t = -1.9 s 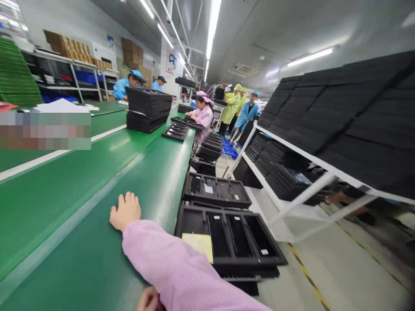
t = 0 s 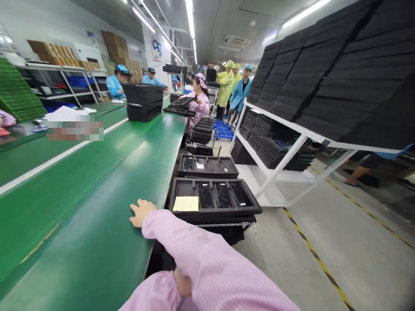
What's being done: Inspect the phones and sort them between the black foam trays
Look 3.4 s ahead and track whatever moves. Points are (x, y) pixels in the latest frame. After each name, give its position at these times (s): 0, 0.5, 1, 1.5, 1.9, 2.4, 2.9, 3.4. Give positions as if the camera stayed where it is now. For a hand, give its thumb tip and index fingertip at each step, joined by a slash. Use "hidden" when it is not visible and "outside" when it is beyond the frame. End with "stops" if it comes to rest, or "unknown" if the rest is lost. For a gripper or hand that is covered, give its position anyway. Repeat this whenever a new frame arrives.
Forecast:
black foam tray: (214, 197) (214, 197) (214, 197) (212, 196) (211, 199) (217, 205) (194, 209) outside
black smartphone: (206, 195) (206, 195) (206, 195) (204, 194) (204, 196) (209, 202) (180, 213) outside
black smartphone: (223, 194) (223, 194) (223, 194) (221, 194) (222, 196) (230, 205) (209, 201) (65, 270)
black smartphone: (240, 194) (240, 194) (240, 194) (238, 193) (239, 195) (251, 206) (235, 193) (96, 233)
yellow paper note: (186, 204) (186, 204) (186, 204) (185, 203) (185, 206) (185, 208) (142, 237) outside
right hand: (128, 219)/(131, 208) (128, 220)/(132, 205) (138, 216)/(138, 211) (224, 212)/(223, 217) (223, 208)/(223, 211) (234, 216)/(232, 216) (213, 225)/(220, 222) outside

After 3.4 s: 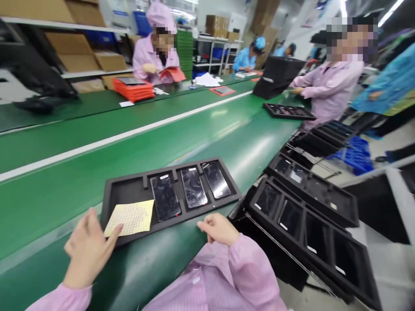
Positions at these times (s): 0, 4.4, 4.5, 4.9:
black foam tray: (174, 197) (143, 202) stops
black smartphone: (216, 180) (208, 179) stops

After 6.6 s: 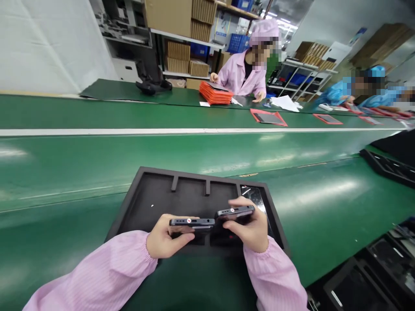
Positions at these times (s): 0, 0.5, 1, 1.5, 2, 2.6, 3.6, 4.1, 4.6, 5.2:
black smartphone: (192, 225) (197, 250) (180, 213) (188, 241) (190, 261) (181, 259) (193, 251) (194, 263) stops
black smartphone: (235, 214) (235, 230) (238, 219) (230, 235) (224, 242) (244, 265) (225, 223) (236, 237) (235, 243) (238, 252)
left hand: (193, 236)/(199, 236) (196, 254)/(204, 245) (159, 186)/(177, 190) (190, 192)/(193, 224) (204, 203)/(195, 235) (200, 204)/(194, 233) (203, 194)/(201, 227) (211, 203)/(203, 237) (212, 205)/(203, 239) (215, 205)/(203, 240)
right hand: (221, 222)/(228, 205) (225, 231)/(229, 229) (228, 220)/(234, 218) (220, 245)/(223, 231) (218, 261)/(219, 241) (265, 310)/(254, 246) (215, 232)/(231, 194) (221, 234)/(238, 204) (220, 237)/(237, 206) (221, 240)/(238, 212)

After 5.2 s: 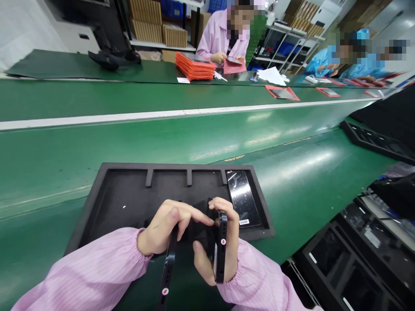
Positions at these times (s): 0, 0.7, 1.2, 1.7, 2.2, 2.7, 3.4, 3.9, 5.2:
black smartphone: (169, 273) (162, 268) (142, 272) (154, 298) (162, 292) (165, 289) (169, 282) (162, 297) (174, 293)
black smartphone: (220, 246) (221, 236) (181, 292) (183, 295) (190, 284) (190, 280) (187, 280) (185, 293) (196, 293)
left hand: (182, 206)/(175, 246) (171, 196)/(173, 235) (148, 185)/(150, 240) (165, 203)/(156, 248) (172, 202)/(162, 245) (173, 200)/(163, 242) (173, 200)/(163, 239) (174, 204)/(160, 246) (178, 208)/(165, 248)
right hand: (198, 239)/(216, 206) (199, 240)/(215, 201) outside/(171, 221) unknown

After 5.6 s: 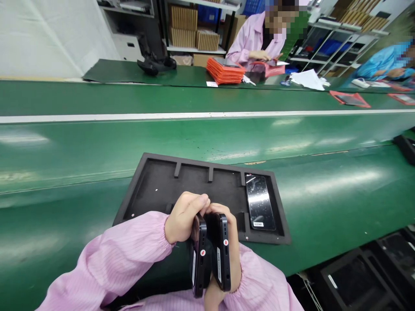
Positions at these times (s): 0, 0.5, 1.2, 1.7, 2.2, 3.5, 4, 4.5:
black smartphone: (199, 255) (200, 194) (189, 201) (188, 191) stops
black smartphone: (222, 251) (248, 238) (312, 208) (214, 236) (214, 243) (215, 243) (217, 249) (214, 243)
left hand: (209, 193)/(196, 222) (220, 206)/(209, 205) (213, 195)/(213, 190) (231, 269)/(247, 196) (215, 271)/(245, 214) (231, 274)/(234, 204) (228, 276)/(243, 217) (225, 277)/(241, 214)

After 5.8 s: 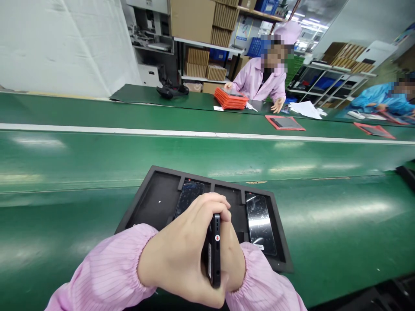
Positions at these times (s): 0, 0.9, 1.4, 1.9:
black smartphone: (214, 250) (237, 228) (235, 217) (229, 217)
left hand: (218, 276)/(235, 221) (229, 249)/(262, 229) (224, 231)/(243, 235) (222, 245)/(230, 222)

